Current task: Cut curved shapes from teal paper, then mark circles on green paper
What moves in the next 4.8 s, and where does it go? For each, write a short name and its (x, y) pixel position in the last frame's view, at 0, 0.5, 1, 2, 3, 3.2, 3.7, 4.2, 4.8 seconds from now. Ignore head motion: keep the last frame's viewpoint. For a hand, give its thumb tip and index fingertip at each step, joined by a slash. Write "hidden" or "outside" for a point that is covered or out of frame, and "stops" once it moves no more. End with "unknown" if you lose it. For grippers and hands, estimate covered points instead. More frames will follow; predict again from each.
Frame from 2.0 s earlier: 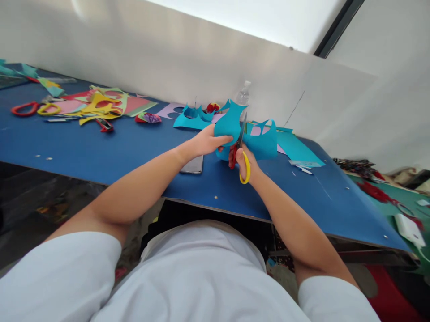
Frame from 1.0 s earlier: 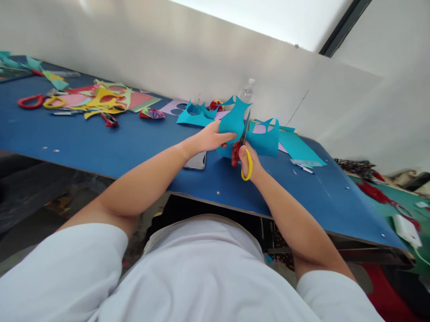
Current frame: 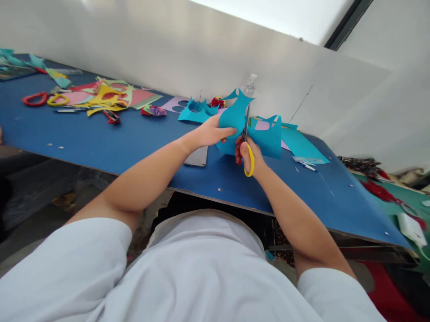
left hand: (235, 134)/(229, 136) (233, 133)/(228, 137) (234, 132)/(227, 137) (239, 126)/(229, 134) (237, 125)/(226, 134) (237, 125)/(225, 134) (236, 125)/(225, 131) (234, 124)/(223, 130) (232, 124)/(221, 128)

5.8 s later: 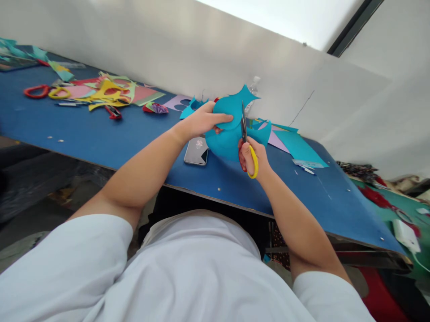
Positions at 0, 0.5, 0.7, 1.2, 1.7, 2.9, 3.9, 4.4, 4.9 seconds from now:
teal paper sheet with cutouts: (235, 136) (235, 136) (234, 138) (231, 142) (233, 143) stops
left hand: (233, 121)/(222, 121) (241, 108)/(226, 121) (244, 113)/(227, 124) (246, 120)/(233, 127) (249, 128)/(236, 133) (246, 132)/(234, 138) (243, 132)/(235, 131) (241, 132)/(235, 129) (239, 131)/(231, 129)
right hand: (242, 142)/(239, 151) (240, 141)/(239, 149) (239, 141)/(239, 150) (242, 142)/(237, 148) (241, 143)/(234, 142) (245, 143)/(237, 144) unknown

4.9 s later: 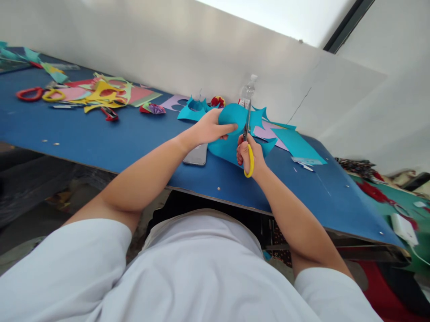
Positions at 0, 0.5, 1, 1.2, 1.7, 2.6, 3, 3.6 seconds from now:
left hand: (237, 130)/(229, 129) (236, 131)/(226, 130) (236, 131)/(221, 130) (235, 130)/(222, 129) (232, 129)/(220, 128) (240, 120)/(230, 127) (241, 120)/(226, 128) (243, 125)/(230, 132)

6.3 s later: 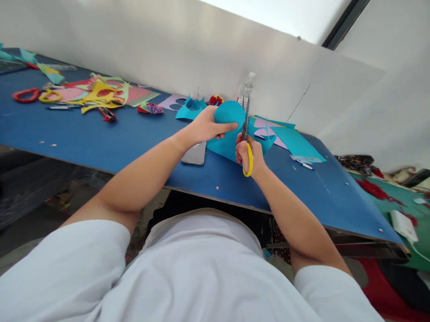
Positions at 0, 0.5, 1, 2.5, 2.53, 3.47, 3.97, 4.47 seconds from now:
scissors with yellow and red handles: hidden hidden (245, 141) (243, 141) (243, 140) (245, 138) (245, 138) (252, 134)
teal paper circle: (230, 116) (228, 116) (227, 115) (225, 114) (225, 114) (213, 124) hidden hidden
left hand: (239, 129)/(223, 132) (238, 130)/(223, 131) (235, 129)/(223, 129) (230, 130)/(218, 125) (230, 129)/(218, 125) (207, 132)/(212, 118) (209, 134)/(210, 132) (222, 143)/(222, 132)

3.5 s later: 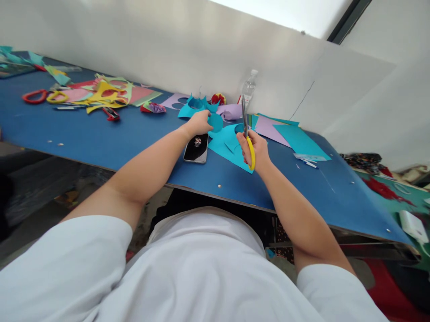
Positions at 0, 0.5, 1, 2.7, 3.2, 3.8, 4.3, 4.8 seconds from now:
scissors with yellow and red handles: (247, 136) (247, 135) (254, 132) (287, 126) (284, 125) (258, 130) (252, 131) (250, 135)
teal paper sheet with cutouts: (230, 145) (230, 145) (234, 144) (247, 118) (249, 125) (245, 97) (239, 72) (248, 95)
teal paper circle: (215, 123) hidden hidden hidden hidden (220, 135) stops
left hand: (209, 130)/(213, 116) (211, 132)/(212, 130) (224, 141)/(224, 130) (221, 93)/(234, 104) (237, 127)/(231, 128) (225, 105)/(208, 108) (214, 83)/(209, 89) (224, 101)/(218, 99)
right hand: (234, 131)/(241, 143) (233, 130)/(241, 142) (241, 124)/(246, 137) (266, 112)/(272, 118) (262, 116)/(269, 119) (246, 128)/(248, 133) (243, 131)/(244, 136) (241, 138)/(237, 135)

